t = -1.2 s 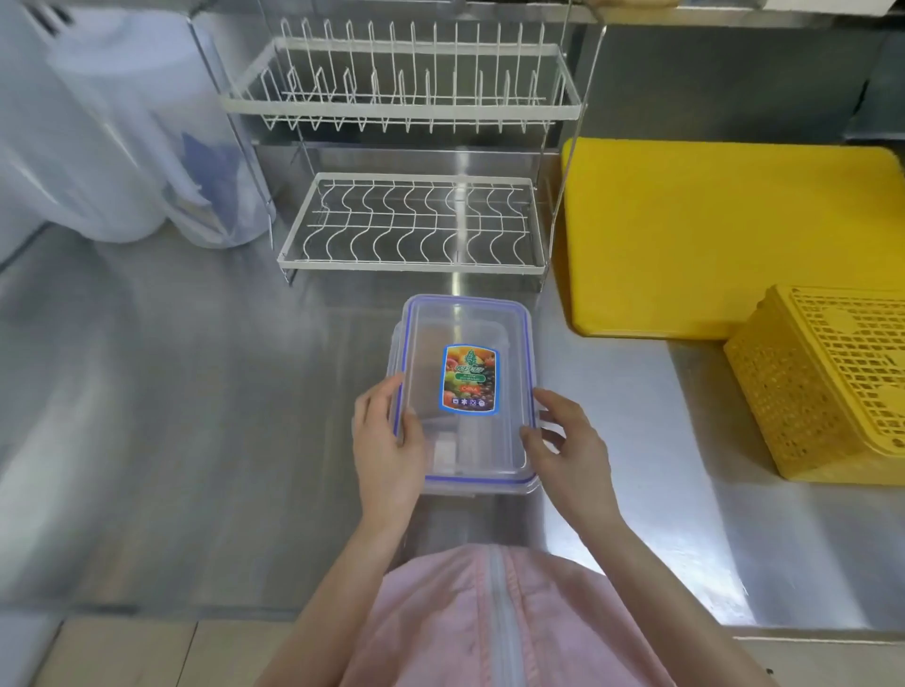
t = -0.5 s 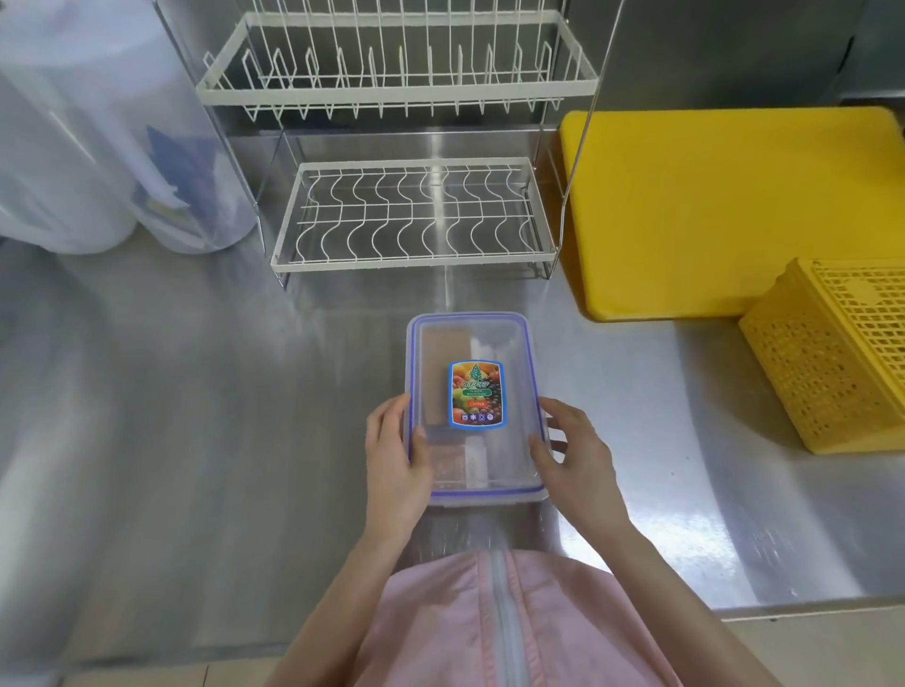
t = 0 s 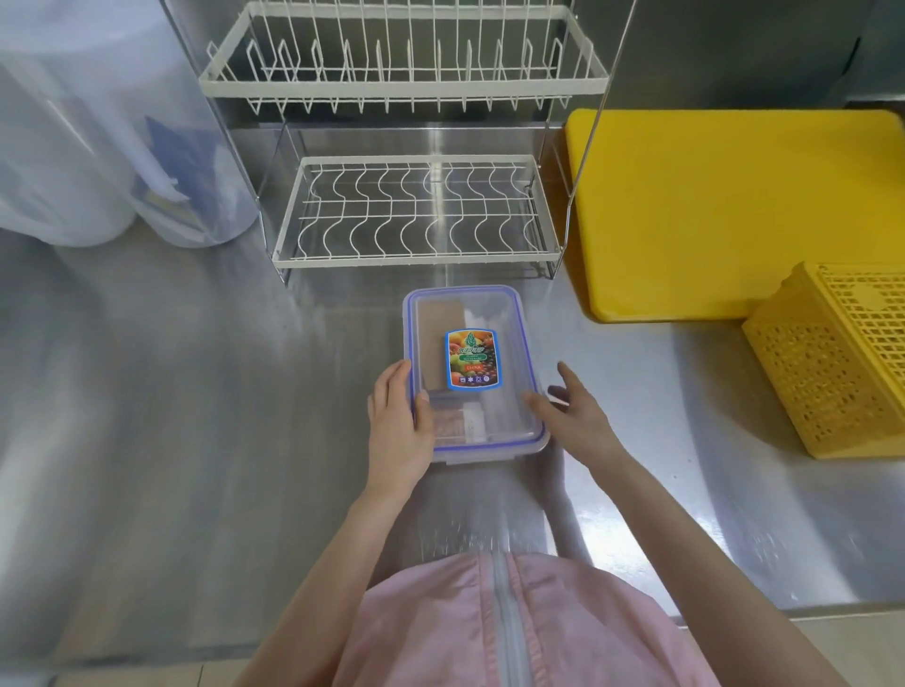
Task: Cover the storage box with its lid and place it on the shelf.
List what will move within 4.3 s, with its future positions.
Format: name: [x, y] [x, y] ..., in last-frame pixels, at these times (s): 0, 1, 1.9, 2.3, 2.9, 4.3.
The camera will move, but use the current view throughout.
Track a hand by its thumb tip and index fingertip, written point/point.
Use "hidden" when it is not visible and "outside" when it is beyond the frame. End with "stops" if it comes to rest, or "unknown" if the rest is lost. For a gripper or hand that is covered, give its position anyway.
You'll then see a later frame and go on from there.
clear lid with blue trim and colorful label: [471, 368] [471, 368] [472, 397] [470, 396] [451, 305] [431, 181]
clear plastic storage box: [472, 378] [473, 378] [472, 407] [470, 406] [452, 321] [431, 202]
left hand: [417, 393]/[405, 361] [419, 394]/[407, 362] [400, 372]/[392, 377] [392, 402]/[398, 411] [366, 307]/[376, 323] [376, 195]/[373, 197]
right hand: [524, 389]/[555, 360] [524, 386]/[534, 356] [519, 339]/[516, 301] [546, 407]/[537, 410] [528, 305]/[523, 311] [489, 180]/[503, 188]

